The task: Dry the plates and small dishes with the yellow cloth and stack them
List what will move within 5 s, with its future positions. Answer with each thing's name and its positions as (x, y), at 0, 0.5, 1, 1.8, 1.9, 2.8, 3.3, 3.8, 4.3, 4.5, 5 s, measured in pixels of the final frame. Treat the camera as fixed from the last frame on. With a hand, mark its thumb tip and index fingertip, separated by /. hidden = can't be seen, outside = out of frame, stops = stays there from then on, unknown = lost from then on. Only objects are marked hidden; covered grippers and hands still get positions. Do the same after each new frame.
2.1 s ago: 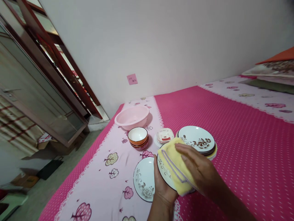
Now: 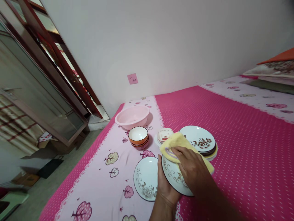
white floral plate with dark rim: (183, 171) (173, 163) (184, 168) (176, 165) (174, 164) (194, 185) (195, 185) (175, 161) (171, 156) (181, 163) (181, 172)
yellow cloth: (183, 152) (180, 159) (176, 166) (190, 163) (192, 162) (210, 153) (206, 156) (201, 168) (193, 175) (210, 175) (208, 176)
left hand: (162, 155)/(175, 149) (154, 153)/(170, 148) (165, 159)/(169, 158) (156, 153)/(173, 149) (153, 153)/(172, 149) (172, 164)/(181, 165) (172, 161)/(181, 161) (160, 154)/(163, 152) (160, 155)/(158, 151) (165, 154)/(166, 152) (164, 153)/(162, 151)

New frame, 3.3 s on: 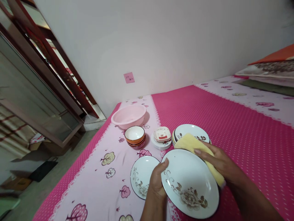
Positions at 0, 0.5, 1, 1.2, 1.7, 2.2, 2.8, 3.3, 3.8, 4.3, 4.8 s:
white floral plate with dark rim: (190, 182) (171, 159) (167, 155) (177, 161) (177, 170) (164, 158) (178, 175) (164, 158) (170, 166) (167, 157) (172, 166)
yellow cloth: (201, 153) (196, 166) (188, 172) (204, 171) (203, 173) (184, 184) (208, 189) (185, 186) (199, 192) (188, 186) (201, 191)
left hand: (168, 159)/(177, 159) (157, 153)/(160, 151) (156, 154)/(154, 150) (161, 153)/(162, 151) (160, 152)/(159, 150) (150, 153)/(149, 152) (163, 154)/(164, 153) (151, 152)/(152, 152) (156, 152)/(158, 153) (152, 153)/(151, 151) (155, 151)/(161, 150)
right hand: (194, 147)/(188, 142) (184, 146)/(183, 142) (179, 151)/(177, 144) (187, 152)/(183, 144) (184, 156)/(178, 147) (172, 158)/(168, 149) (186, 164)/(176, 154) (173, 159)/(168, 150) (181, 161)/(171, 153) (176, 157)/(169, 148) (181, 159)/(172, 153)

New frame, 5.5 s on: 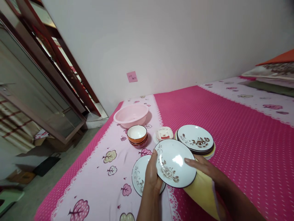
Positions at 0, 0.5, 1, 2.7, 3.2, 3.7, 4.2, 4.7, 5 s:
white floral plate with dark rim: (175, 163) (169, 157) (165, 156) (179, 166) (171, 162) (178, 164) (174, 161) (173, 161) (178, 162)
yellow cloth: (202, 191) (190, 190) (193, 183) (183, 155) (182, 167) (177, 164) (187, 159) (174, 177) (172, 172)
left hand: (156, 149)/(164, 147) (150, 151)/(158, 149) (147, 151)/(155, 147) (161, 152)/(169, 149) (155, 151)/(164, 148) (160, 151)/(171, 151) (159, 151)/(167, 147) (156, 150)/(167, 150) (160, 152)/(169, 152)
right hand: (184, 156)/(176, 151) (177, 157)/(172, 148) (181, 161)/(174, 153) (181, 165)/(169, 158) (186, 174)/(177, 167) (176, 170)/(167, 165) (188, 165)/(180, 157) (174, 177)/(165, 174) (174, 169)/(164, 160)

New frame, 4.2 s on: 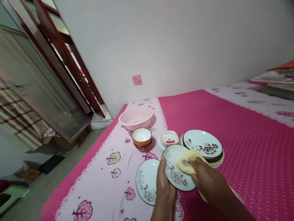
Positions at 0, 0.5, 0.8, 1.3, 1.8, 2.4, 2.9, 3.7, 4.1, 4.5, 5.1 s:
white floral plate with dark rim: (180, 167) (179, 166) (185, 168) (187, 170) (174, 162) (168, 158) (164, 158) (189, 152) (209, 147) (209, 147) (207, 144)
yellow cloth: (194, 165) (181, 184) (179, 178) (187, 163) (185, 178) (213, 178) (199, 196) (205, 197) stops
left hand: (164, 156)/(172, 151) (161, 155)/(172, 155) (166, 156)/(175, 157) (169, 157)/(176, 152) (157, 154)/(166, 150) (151, 153)/(157, 148) (147, 154)/(154, 148) (170, 155)/(175, 149) (168, 155)/(175, 152) stops
right hand: (195, 172)/(186, 162) (180, 184)/(170, 180) (180, 175)/(169, 165) (191, 167)/(181, 157) (186, 180)/(176, 171) (205, 158)/(199, 153) (189, 181)/(187, 178) (202, 152)/(205, 163) (221, 150)/(225, 160) (223, 150)/(223, 159) (219, 150)/(224, 150)

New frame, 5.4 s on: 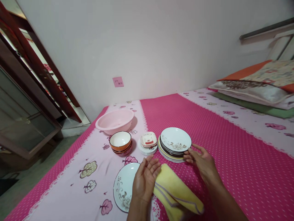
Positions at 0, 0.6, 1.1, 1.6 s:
yellow cloth: (175, 192) (175, 192) (175, 192) (169, 194)
left hand: (146, 158)/(152, 156) (147, 158)/(153, 156) (146, 158)/(152, 156) (123, 159)/(125, 157)
right hand: (187, 147)/(192, 144) (186, 148)/(189, 144) (187, 146)/(185, 147) (161, 175)/(166, 179)

